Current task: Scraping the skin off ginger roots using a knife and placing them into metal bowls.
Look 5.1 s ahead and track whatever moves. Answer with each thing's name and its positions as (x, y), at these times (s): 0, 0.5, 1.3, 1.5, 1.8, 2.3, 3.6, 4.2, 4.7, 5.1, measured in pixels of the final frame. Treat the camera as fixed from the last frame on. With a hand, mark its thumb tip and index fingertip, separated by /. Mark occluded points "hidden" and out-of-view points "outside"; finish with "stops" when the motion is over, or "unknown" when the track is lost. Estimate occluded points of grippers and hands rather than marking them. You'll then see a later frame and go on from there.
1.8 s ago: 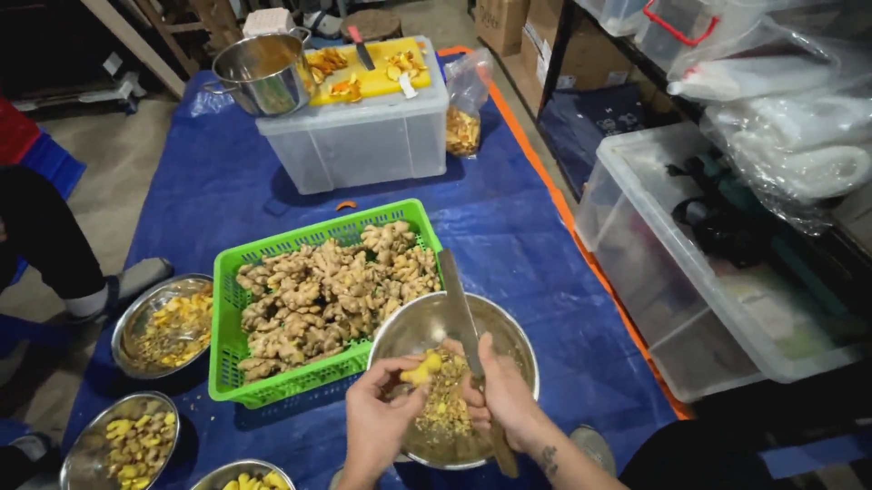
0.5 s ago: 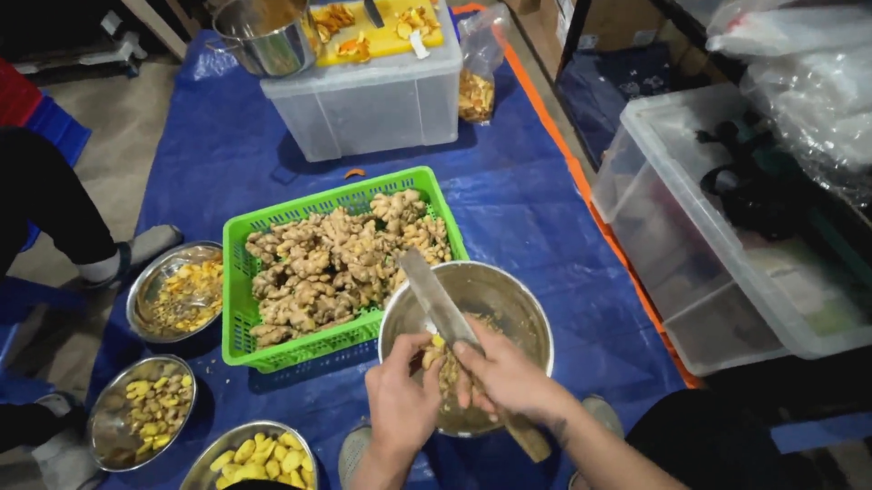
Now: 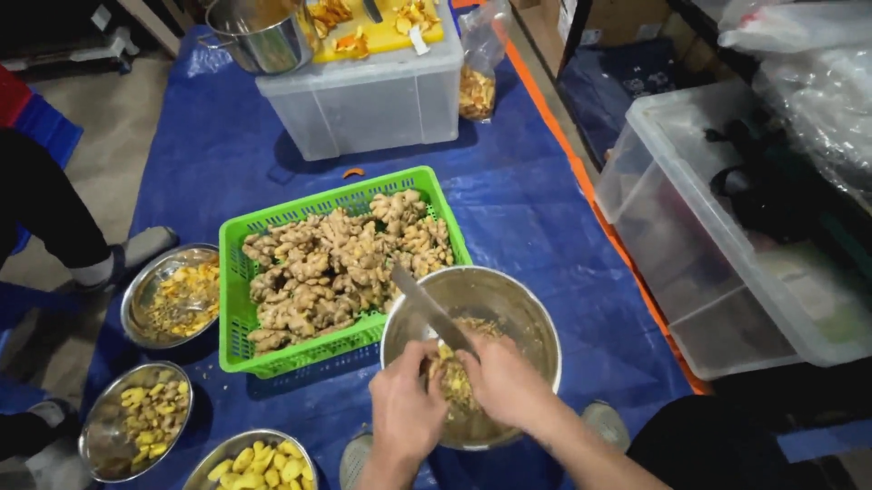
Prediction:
large knife with wooden handle: (461, 343) (461, 351) (462, 349) (472, 343) (492, 330) (489, 317) (478, 334) (478, 335) (473, 332) (485, 325)
partly peeled ginger piece: (439, 357) (444, 372) (448, 366) (454, 356) (466, 344) (450, 343) (454, 358) (454, 360) (454, 363) (448, 351)
left hand: (430, 373)/(437, 353) (434, 370)/(443, 357) (427, 376)/(445, 374) (438, 376)/(449, 378) (463, 380)/(461, 377) (448, 361)/(448, 361) (460, 379)/(454, 361) (462, 384)/(456, 371) (455, 378)/(452, 365) (433, 361)/(447, 368)
right hand: (462, 349)/(446, 331) (459, 358)/(460, 370) (454, 362)/(462, 389) (463, 340)/(468, 388) (461, 345)/(479, 371) (479, 325)/(486, 362) (473, 339)/(463, 339) (472, 339)/(478, 373) (470, 341)/(479, 373) (476, 338)/(467, 346)

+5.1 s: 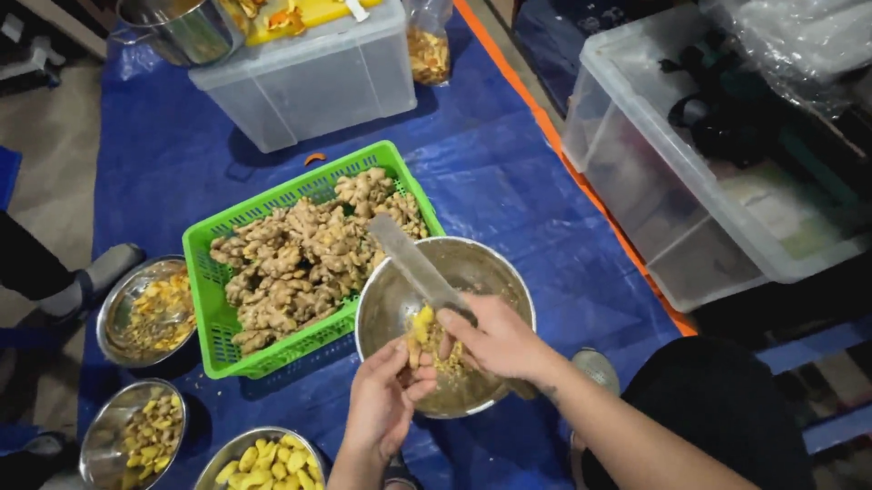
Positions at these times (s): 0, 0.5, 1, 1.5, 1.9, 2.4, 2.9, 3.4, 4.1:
large knife with wooden handle: (447, 301) (460, 283) (453, 297) (452, 305) (437, 325) (421, 330) (430, 322) (433, 329) (446, 333)
partly peeled ginger piece: (420, 331) (415, 333) (416, 325) (400, 342) (406, 340) (408, 348) (416, 348) (413, 352) (424, 355)
left hand: (406, 342)/(421, 347) (400, 349)/(414, 341) (408, 348)/(411, 334) (419, 348)/(400, 338) (401, 340)/(407, 327) (418, 348)/(410, 335) (426, 350)/(419, 334) (424, 353)/(411, 349) (424, 365)/(413, 353)
right hand: (439, 315)/(433, 324) (452, 293)/(434, 297) (446, 306)/(437, 320) (440, 311)/(432, 311) (432, 331)/(429, 351) (427, 340)/(412, 310) (425, 328)/(434, 347) (430, 337)/(430, 343) (441, 337)/(442, 355)

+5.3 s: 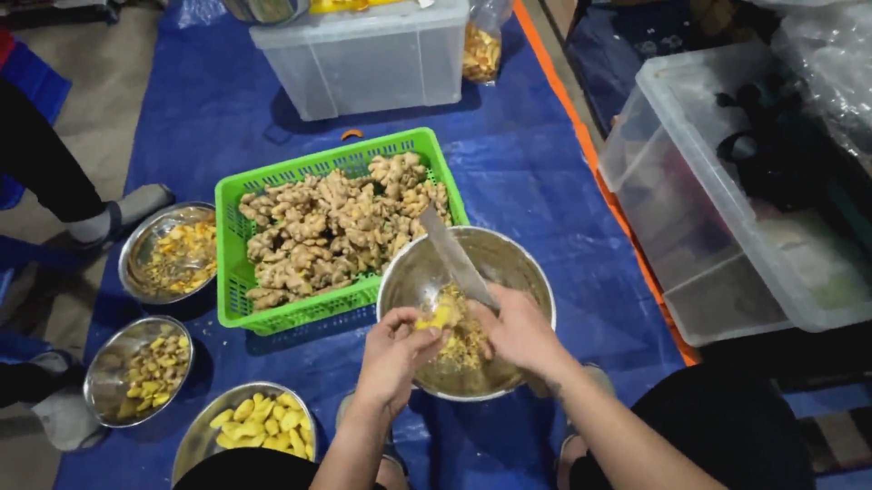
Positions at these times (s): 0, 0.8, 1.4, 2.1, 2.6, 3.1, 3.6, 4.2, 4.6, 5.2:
large knife with wooden handle: (480, 295) (457, 309) (479, 299) (475, 299) (484, 301) (475, 304) (482, 304) (485, 297) (486, 296) (476, 300)
partly peeled ginger piece: (436, 320) (431, 327) (437, 323) (432, 317) (440, 320) (450, 315) (454, 311) (454, 306) (456, 314) (438, 302)
left hand: (438, 330)/(425, 321) (443, 326)/(436, 321) (442, 327)/(437, 319) (440, 319)/(437, 311) (440, 327)/(444, 319) (431, 335)/(456, 322) (433, 329)/(455, 320) (437, 319)/(434, 340) (438, 329)/(443, 333) (460, 310)/(431, 291)
right hand: (470, 304)/(463, 305) (451, 314)/(457, 334) (471, 294)/(456, 310) (463, 303)/(451, 325) (474, 298)/(468, 336) (465, 312)/(461, 336) (469, 301)/(453, 319) (476, 299)/(477, 323) (477, 300)/(472, 316) (460, 326)/(467, 312)

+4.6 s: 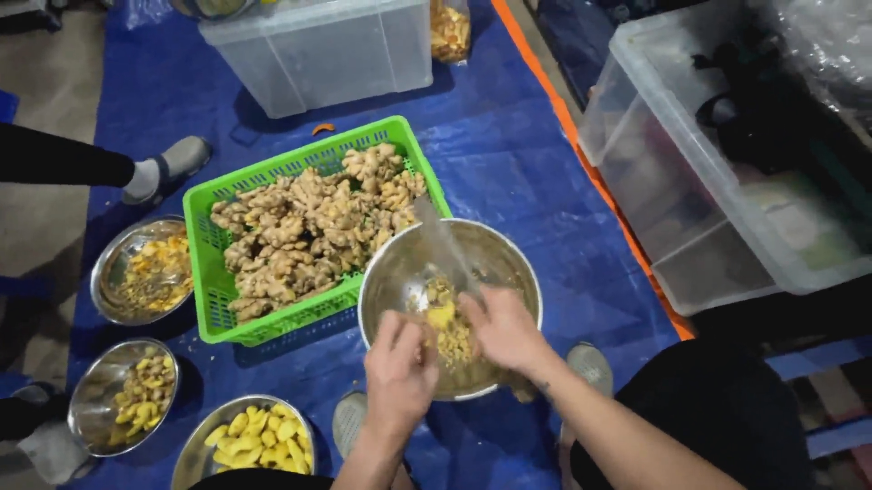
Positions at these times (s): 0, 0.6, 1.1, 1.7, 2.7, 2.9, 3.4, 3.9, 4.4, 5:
large knife with wooden handle: (469, 291) (459, 297) (460, 291) (448, 302) (448, 298) (437, 292) (450, 299) (448, 296) (456, 292) (462, 296)
partly peeled ginger piece: (437, 316) (420, 303) (422, 316) (423, 323) (429, 322) (431, 322) (420, 321) (424, 326) (429, 324) (426, 316)
left hand: (420, 333)/(425, 337) (442, 310)/(412, 291) (417, 324)/(417, 309) (430, 326)/(425, 308) (431, 326)/(425, 307) (434, 328)/(427, 311) (422, 323)/(418, 306) (433, 328)/(425, 314) (434, 327)/(425, 313) (432, 330)/(416, 316)
right hand: (460, 297)/(457, 314) (444, 325)/(450, 310) (457, 295)/(454, 307) (446, 311)/(433, 287) (440, 305)/(441, 306) (442, 301)/(446, 312) (452, 312)/(440, 298) (448, 309)/(452, 321) (451, 295)/(458, 318) (451, 296)/(446, 313)

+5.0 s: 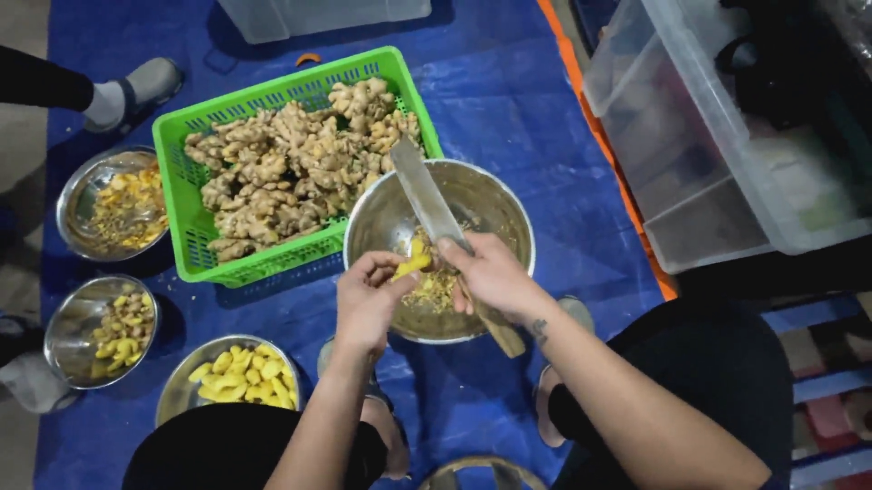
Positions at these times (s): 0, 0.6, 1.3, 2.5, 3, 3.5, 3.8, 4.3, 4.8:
large knife with wooden handle: (452, 241) (451, 248) (448, 251) (443, 252) (447, 258) (444, 234) (447, 238) (441, 258) (481, 206)
partly peeled ginger piece: (414, 260) (415, 257) (411, 257) (415, 257) (416, 256) (421, 268) (423, 270) (420, 290) (376, 264)
left hand: (420, 274)/(404, 260) (427, 272)/(407, 242) (420, 269)/(405, 243) (417, 267)/(415, 253) (421, 272)/(412, 249) (423, 276)/(421, 256) (423, 276)/(427, 254) (436, 295)/(436, 279) (393, 269)/(385, 251)
right hand: (442, 240)/(436, 257) (442, 243)/(439, 223) (438, 247)/(440, 204) (427, 246)/(433, 227) (428, 236)/(441, 229) (451, 237)/(432, 235) (455, 241)/(434, 236) (440, 279)/(438, 266) (458, 236)/(470, 226)

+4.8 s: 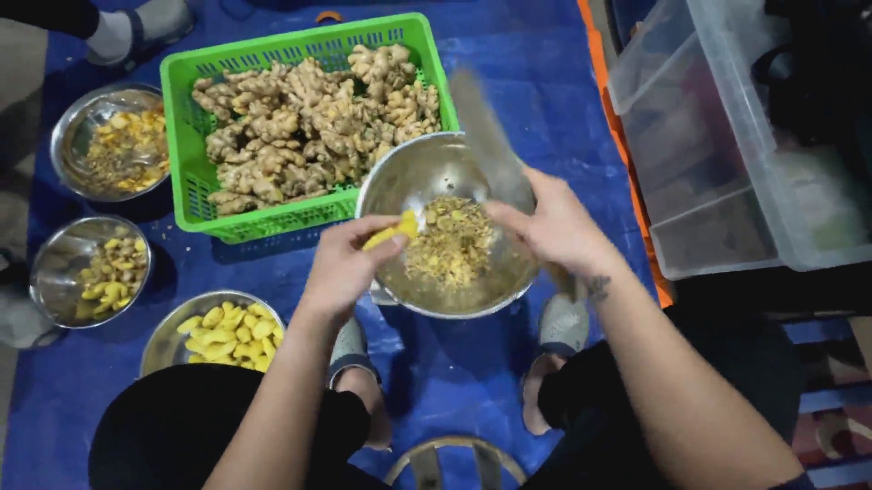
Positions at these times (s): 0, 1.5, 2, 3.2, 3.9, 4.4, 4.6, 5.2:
large knife with wooden handle: (508, 184) (470, 214) (454, 162) (470, 198) (476, 184) (475, 188) (476, 193) (489, 181)
partly peeled ginger piece: (392, 231) (264, 199) (272, 184) (436, 199) (444, 206) (448, 210) (439, 205) (452, 211)
left hand: (410, 238)/(402, 219) (260, 220)/(266, 197) (246, 164)/(284, 166) (440, 212)/(446, 199) (443, 219)/(445, 206) (444, 226)/(446, 209) (440, 221)/(439, 210) (452, 228)/(450, 210)
right hand: (481, 212)/(493, 204) (473, 237)/(453, 209) (467, 181)/(445, 175) (462, 199)/(443, 208) (469, 186)/(472, 220) (470, 194)/(466, 220) (470, 195)/(458, 216) (482, 186)/(472, 216)

